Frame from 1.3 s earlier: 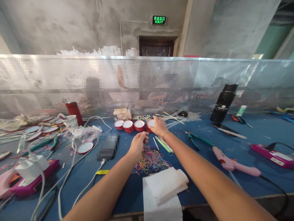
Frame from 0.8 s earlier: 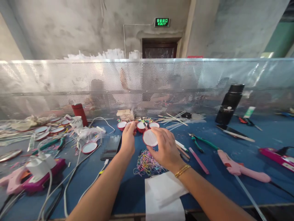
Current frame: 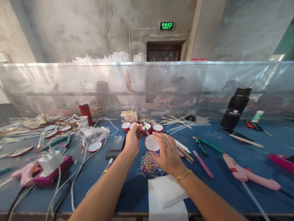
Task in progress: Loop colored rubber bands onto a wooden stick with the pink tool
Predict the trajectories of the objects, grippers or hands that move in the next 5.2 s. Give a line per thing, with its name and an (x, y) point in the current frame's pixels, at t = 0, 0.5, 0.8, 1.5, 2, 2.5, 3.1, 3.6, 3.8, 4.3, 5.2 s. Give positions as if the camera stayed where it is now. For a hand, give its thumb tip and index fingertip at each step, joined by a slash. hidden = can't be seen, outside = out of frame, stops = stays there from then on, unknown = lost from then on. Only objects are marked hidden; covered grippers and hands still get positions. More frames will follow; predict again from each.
red-rimmed white disc: (152, 143) (153, 144) (155, 141) (158, 137) (158, 136) (159, 138) (157, 141) (162, 127) (159, 126) stops
left hand: (136, 121)/(141, 126) (142, 124)/(144, 126) (143, 123)/(148, 127) (157, 133)/(153, 135) (157, 133)/(153, 135) (159, 135)/(155, 136) (153, 132)/(151, 137) (145, 126)/(146, 130) (145, 126)/(146, 130) (146, 127)/(147, 132) (156, 145)/(156, 147)
right hand: (152, 148)/(151, 136) (152, 150)/(153, 135) (154, 146)/(156, 132) (160, 141)/(164, 127) (163, 141)/(162, 131) (165, 137)/(166, 144) (164, 139)/(167, 145) (169, 127)/(168, 129) (165, 126)/(165, 126) (165, 123)/(166, 125) (168, 143)/(168, 146)

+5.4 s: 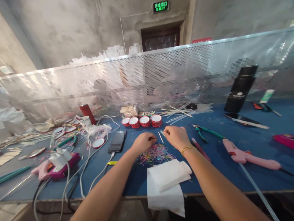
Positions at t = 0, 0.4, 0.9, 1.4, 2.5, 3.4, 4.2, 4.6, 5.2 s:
red-rimmed white disc: (98, 143) (98, 143) (98, 143) (96, 141) (160, 131) (158, 130) (158, 133) (157, 132) (149, 129)
left hand: (155, 140)/(158, 142) (156, 134)/(153, 143) (111, 131)/(115, 130) (100, 135)/(97, 134) (159, 136)/(157, 127) (160, 136)/(156, 121) (160, 139)/(159, 126) (161, 137)/(157, 125) (150, 129)/(150, 122)
right hand: (165, 132)/(165, 135) (163, 130)/(165, 135) (165, 129)/(167, 134) (165, 129)/(167, 133) (165, 126)/(165, 130) (164, 128)/(160, 126) (162, 129)/(161, 130) (161, 129)/(161, 130) (157, 142)/(158, 143)

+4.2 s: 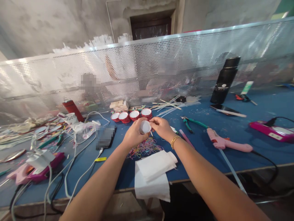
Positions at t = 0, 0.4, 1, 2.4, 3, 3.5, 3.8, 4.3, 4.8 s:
red-rimmed white disc: (145, 127) (143, 126) (137, 124) (141, 122) (138, 121) (139, 123) (139, 122) (139, 126) (142, 128)
left hand: (148, 134)/(147, 120) (148, 132)/(144, 120) (138, 124)/(138, 117) (147, 125)/(146, 127) (142, 125)/(141, 127) (144, 125)/(142, 128) (140, 121)/(140, 122) (141, 124)/(139, 120) (144, 126)/(142, 122)
right hand: (149, 124)/(149, 124) (149, 123)/(149, 125) (145, 137)/(146, 138) (147, 125)/(148, 125) (145, 127)/(143, 125) (145, 125)/(142, 123) (145, 125)/(147, 111) (143, 136)/(144, 119) (143, 137)/(144, 121)

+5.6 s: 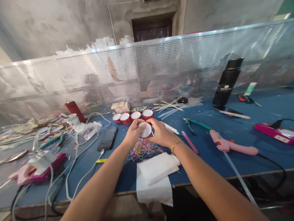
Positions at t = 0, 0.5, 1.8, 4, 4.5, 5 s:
red-rimmed white disc: (145, 130) (141, 128) (137, 124) (140, 123) (145, 123) (149, 130)
left hand: (148, 125)/(144, 123) (146, 121)/(141, 122) (136, 122)/(131, 119) (136, 124)/(140, 122) (149, 129)/(149, 125) (148, 132)/(152, 131)
right hand: (144, 140)/(145, 124) (143, 131)/(145, 126) (151, 134)/(150, 135) (151, 133)/(150, 133) (151, 125)/(150, 126) (154, 120)/(153, 121)

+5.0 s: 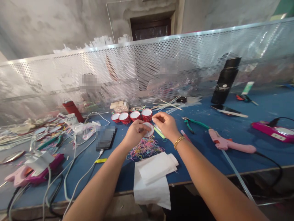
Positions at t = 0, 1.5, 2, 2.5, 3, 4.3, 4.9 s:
red-rimmed white disc: (148, 130) (144, 123) (144, 123) (142, 125) (141, 124) (144, 127) (145, 127)
left hand: (146, 131)/(151, 130) (146, 126)/(148, 126) (146, 127)/(148, 127) (141, 126)/(142, 128) (141, 126)/(142, 128) (145, 126)/(141, 120) (146, 126)/(141, 120)
right hand: (153, 119)/(152, 120) (149, 123)/(148, 127) (150, 124)/(149, 127) (147, 129)/(148, 130) (145, 131)/(141, 131) (144, 139)/(144, 118) (143, 138)/(145, 119)

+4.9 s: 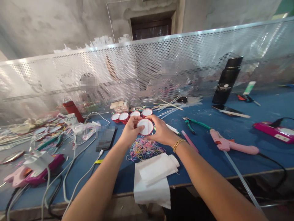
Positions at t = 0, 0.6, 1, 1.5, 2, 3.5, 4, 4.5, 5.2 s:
red-rimmed white disc: (145, 127) (145, 126) (144, 125) (140, 124) (136, 120) stops
pile of colored rubber bands: (145, 149) (145, 149) (145, 149) (145, 149) (140, 151) (144, 139) (140, 144) stops
folded white tissue: (158, 169) (158, 169) (158, 169) (158, 169) (158, 169) (158, 169) (158, 169) (155, 164) (153, 166)
flat white tissue sheet: (152, 191) (152, 191) (152, 191) (152, 191) (152, 191) (152, 191) (152, 191) (146, 189) (147, 189)
left hand: (146, 126)/(141, 120) (147, 125)/(141, 120) (146, 124)/(140, 119) (142, 123)/(137, 116) (136, 121)/(132, 115) stops
right hand: (144, 138)/(145, 119) (145, 131)/(146, 120) (147, 128)/(148, 120) (144, 142)/(144, 136) (138, 156)/(131, 149) (140, 158)/(133, 166) (147, 160)/(143, 162) (146, 146)/(143, 146) (164, 168)/(155, 160)

